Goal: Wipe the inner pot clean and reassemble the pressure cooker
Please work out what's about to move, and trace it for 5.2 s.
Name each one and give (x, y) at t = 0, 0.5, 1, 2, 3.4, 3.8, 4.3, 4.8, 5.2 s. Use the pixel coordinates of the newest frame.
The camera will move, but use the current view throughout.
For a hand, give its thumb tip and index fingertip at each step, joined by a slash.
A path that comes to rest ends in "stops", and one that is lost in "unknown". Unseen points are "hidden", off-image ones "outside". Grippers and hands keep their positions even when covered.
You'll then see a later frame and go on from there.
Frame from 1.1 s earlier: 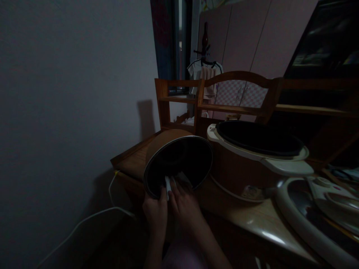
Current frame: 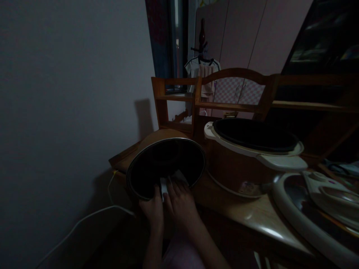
brown inner pot with black lining: (167, 164) (167, 165) (167, 165) (175, 162) stops
white paper wipe: (172, 182) (172, 182) (172, 182) (172, 182) (163, 183) (179, 176) (180, 175) (181, 171) (184, 156)
left hand: (157, 183)/(151, 182) (158, 183)/(152, 182) (158, 184)/(152, 183) (162, 181)/(160, 178) (153, 181)/(147, 177) (155, 180)/(153, 176) (151, 181)/(158, 179) (151, 181)/(155, 178) (152, 180)/(155, 177)
right hand: (166, 194)/(167, 181) (166, 194)/(167, 181) (166, 194)/(166, 182) (167, 193)/(166, 180) (160, 192)/(159, 181) (175, 187)/(173, 181) (176, 186)/(175, 176) (176, 182)/(175, 170) (174, 163)/(182, 149)

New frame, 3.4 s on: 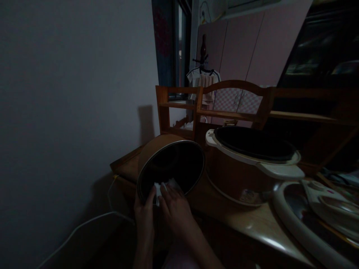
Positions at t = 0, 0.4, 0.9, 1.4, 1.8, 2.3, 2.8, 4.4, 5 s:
white paper wipe: (164, 189) (180, 183) (181, 181) (182, 177) (185, 163) (184, 168) (178, 175) (164, 179) (179, 172)
left hand: (155, 187)/(148, 182) (156, 186)/(154, 182) (153, 186)/(159, 185) (153, 187)/(156, 184) (153, 186)/(156, 183) (156, 186)/(156, 182) (155, 185)/(156, 182) (151, 186)/(155, 185) (155, 188)/(161, 193)
right hand: (161, 198)/(160, 187) (176, 194)/(174, 187) (177, 193)/(176, 182) (177, 188)/(176, 176) (175, 169)/(183, 155) (176, 175)/(178, 164) (166, 183)/(171, 173) (156, 186)/(156, 183) (172, 183)/(170, 180)

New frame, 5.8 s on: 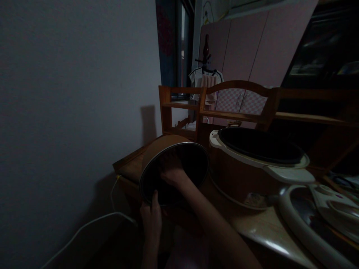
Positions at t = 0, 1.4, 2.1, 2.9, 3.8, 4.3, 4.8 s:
brown inner pot with black lining: (173, 170) (174, 170) (174, 170) (172, 171) (166, 171) (169, 171) (171, 170)
white paper wipe: (167, 158) (179, 161) (163, 162) (170, 156) (157, 168) (159, 158) (180, 154)
left hand: (157, 190)/(161, 196) (158, 190)/(160, 193) (157, 190)/(156, 187) (156, 192)/(156, 189) (150, 190)/(147, 188) (152, 189)/(152, 188) (155, 190)/(154, 189)
right hand: (158, 166)/(157, 159) (167, 169)/(168, 173) (173, 156)/(168, 157) (157, 172)/(159, 162) (160, 182)/(151, 171) (160, 168)/(153, 157) (176, 170)/(176, 154)

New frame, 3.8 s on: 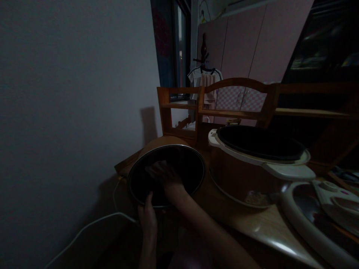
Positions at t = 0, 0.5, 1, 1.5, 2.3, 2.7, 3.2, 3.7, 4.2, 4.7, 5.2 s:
brown inner pot with black lining: (166, 172) (169, 172) (171, 171) (174, 171) (174, 170) (175, 171) (172, 169) (174, 170) stops
white paper wipe: (158, 169) (159, 159) (180, 155) (164, 172) (179, 156) (171, 156) (163, 165) (174, 165) (185, 173) (187, 179) (176, 187)
left hand: (151, 191)/(148, 189) (153, 190)/(153, 189) (155, 191)/(155, 190) (156, 194)/(157, 190) (158, 191)/(159, 191) (158, 191)/(160, 191) (157, 193)/(161, 193) (158, 192)/(162, 194) (158, 191)/(161, 193) stops
right hand: (161, 183)/(151, 172) (160, 169)/(153, 158) (176, 171)/(176, 155) (159, 186)/(154, 184) (166, 171)/(167, 160) (161, 173)/(165, 152) (161, 180)/(160, 162) (173, 185)/(170, 164) (193, 179)/(189, 171) (193, 183)/(188, 175) (175, 193)/(171, 183)

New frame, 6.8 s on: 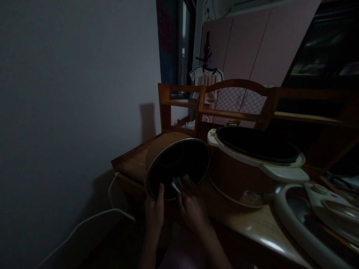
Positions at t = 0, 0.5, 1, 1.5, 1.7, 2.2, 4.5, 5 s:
brown inner pot with black lining: (177, 167) (177, 166) (177, 168) (173, 169) (173, 169) (174, 170) (168, 172) (171, 170)
white paper wipe: (179, 184) (180, 184) (175, 188) (167, 192) (168, 192) (173, 194) (178, 190) (179, 189)
left hand: (162, 185)/(160, 179) (166, 188)/(163, 183) (161, 190)/(158, 183) (153, 186)/(148, 180) (154, 185)/(149, 180) (153, 186)/(146, 177) (154, 193)/(153, 187) (159, 196)/(156, 189)
right hand: (180, 195)/(175, 181) (179, 195)/(175, 181) (175, 200)/(170, 187) (168, 207)/(164, 192) (168, 208)/(164, 193) (173, 208)/(171, 189) (177, 202)/(179, 181) (179, 199)/(178, 182)

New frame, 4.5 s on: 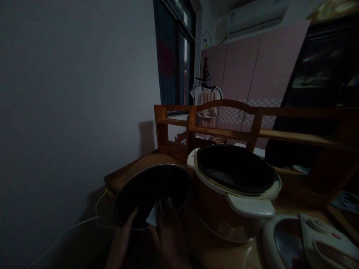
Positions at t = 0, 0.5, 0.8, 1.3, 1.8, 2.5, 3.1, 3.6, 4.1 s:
brown inner pot with black lining: (153, 191) (158, 189) (158, 190) stops
white paper wipe: (156, 213) (157, 212) (156, 212) (155, 216) (154, 216) (131, 208) (147, 216) (167, 208) (167, 209)
left hand: (134, 215)/(136, 207) (139, 218)/(140, 210) (139, 220)/(140, 211) (139, 220)/(139, 211) (131, 213)/(137, 213) (137, 217)/(145, 209) (139, 216)/(146, 218) (144, 223)/(144, 213) (143, 216)/(144, 209)
right hand: (153, 226)/(159, 203) (155, 224)/(157, 204) (155, 224)/(155, 205) (157, 225)/(154, 207) (158, 226)/(154, 208) (133, 219)/(125, 209) (148, 223)/(143, 215) (163, 226)/(162, 204) (161, 223)/(165, 208)

